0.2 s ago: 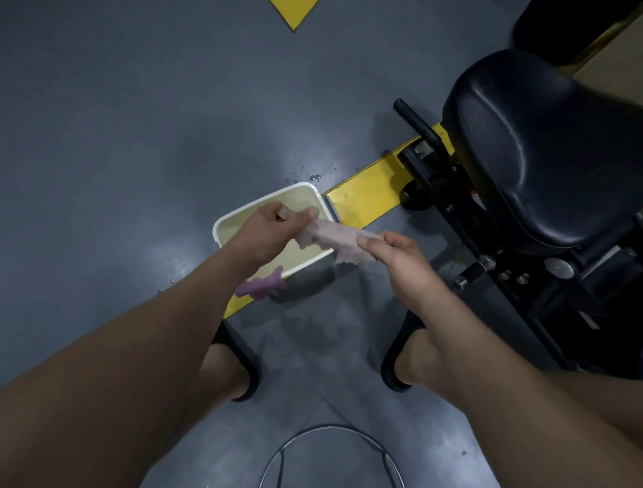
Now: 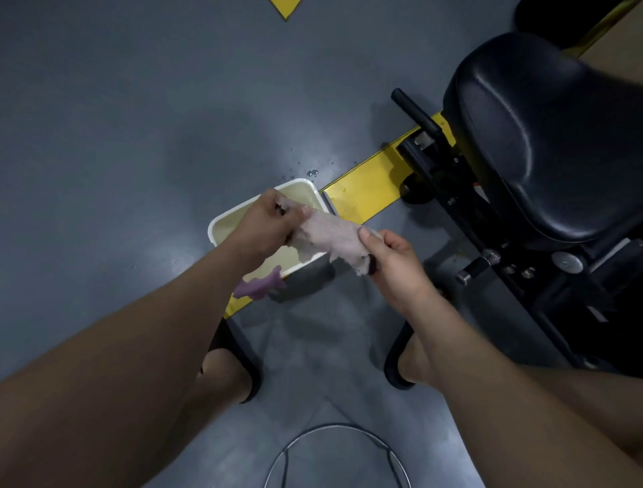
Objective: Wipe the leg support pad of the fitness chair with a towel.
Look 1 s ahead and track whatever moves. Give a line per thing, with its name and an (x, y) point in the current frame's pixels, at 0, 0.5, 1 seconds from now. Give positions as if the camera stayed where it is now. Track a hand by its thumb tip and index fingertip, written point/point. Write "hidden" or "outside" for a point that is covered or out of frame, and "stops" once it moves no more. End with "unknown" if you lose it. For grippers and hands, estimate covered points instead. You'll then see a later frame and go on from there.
pale pink towel: (330, 234) (308, 240) (325, 260)
left hand: (306, 207)/(297, 210) (294, 212)/(296, 210) (287, 233)/(276, 213)
right hand: (357, 230)/(367, 246) (337, 253)/(333, 257) (379, 253)/(363, 261)

